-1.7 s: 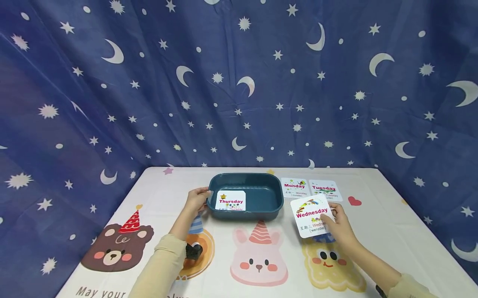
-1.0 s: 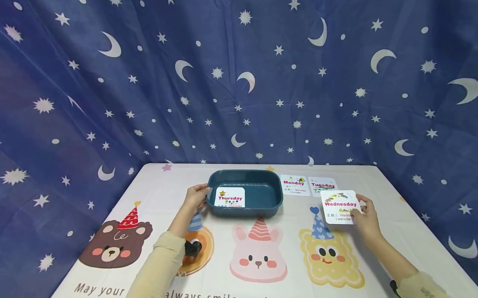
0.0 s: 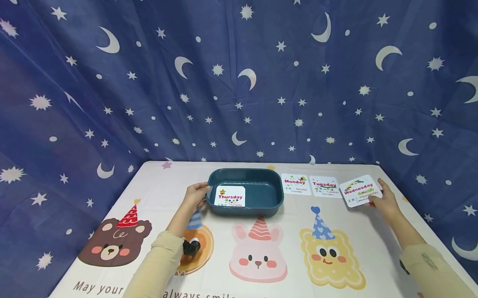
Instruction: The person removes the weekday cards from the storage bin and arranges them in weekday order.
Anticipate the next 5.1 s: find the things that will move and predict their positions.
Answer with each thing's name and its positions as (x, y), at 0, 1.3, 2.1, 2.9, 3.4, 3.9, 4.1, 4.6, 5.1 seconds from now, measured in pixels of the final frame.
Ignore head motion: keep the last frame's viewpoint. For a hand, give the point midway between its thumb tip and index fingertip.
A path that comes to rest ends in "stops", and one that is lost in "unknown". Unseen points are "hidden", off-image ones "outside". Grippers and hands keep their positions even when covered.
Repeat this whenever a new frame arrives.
right hand: (374, 189) (367, 190) (366, 195) unknown

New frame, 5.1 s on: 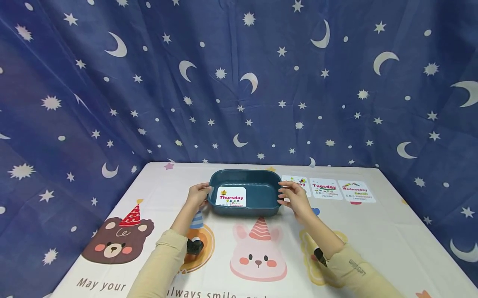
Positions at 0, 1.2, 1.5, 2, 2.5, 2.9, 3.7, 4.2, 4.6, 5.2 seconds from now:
white Thursday card: (231, 198) (231, 198) (231, 198) (228, 196) (228, 195) (229, 194) (230, 189) (229, 190) (231, 188) (236, 187)
right hand: (280, 186) (251, 188) (248, 191) (244, 191) (240, 192) (239, 189) (243, 188) (241, 187) (241, 183) (248, 180)

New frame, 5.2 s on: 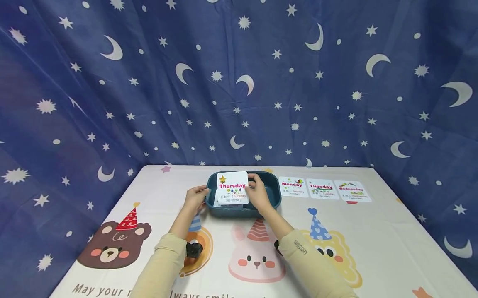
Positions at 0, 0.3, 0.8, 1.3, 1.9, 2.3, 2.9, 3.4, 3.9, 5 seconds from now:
white Thursday card: (233, 188) (238, 187) (246, 193) (266, 202) (295, 207) (309, 207) (307, 203) (299, 208) stops
right hand: (245, 181) (251, 180) (260, 182) (281, 192) (309, 196) (323, 198) (318, 194) (307, 199) (305, 203) (305, 203)

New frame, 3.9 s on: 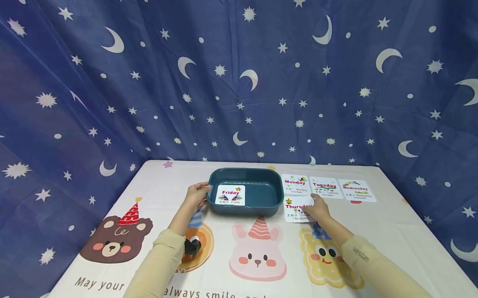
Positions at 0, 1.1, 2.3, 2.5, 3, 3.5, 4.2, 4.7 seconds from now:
right hand: (308, 202) (308, 202) (298, 191) (291, 189) (273, 186) (257, 186) (245, 190) (243, 191)

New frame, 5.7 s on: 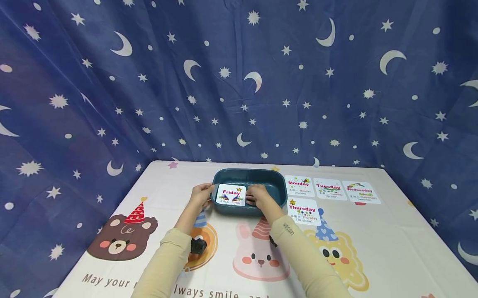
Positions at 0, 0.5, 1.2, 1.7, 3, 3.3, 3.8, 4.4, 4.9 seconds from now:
white Friday card: (231, 195) (231, 193) (234, 188) (235, 184) (253, 185) (258, 192) (271, 207) (303, 215) (327, 216)
right hand: (247, 189) (242, 188) (246, 185) (248, 179) (267, 179) (271, 185) (284, 198) (315, 205) (340, 209)

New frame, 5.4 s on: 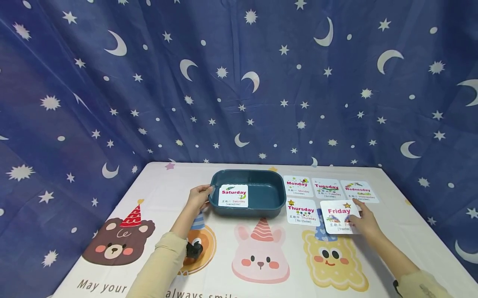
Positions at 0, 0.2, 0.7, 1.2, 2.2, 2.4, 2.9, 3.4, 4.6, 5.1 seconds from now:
right hand: (351, 208) (348, 205) (344, 206) (343, 209) (338, 200) (333, 197) (315, 191) (293, 184) (256, 189) (250, 191)

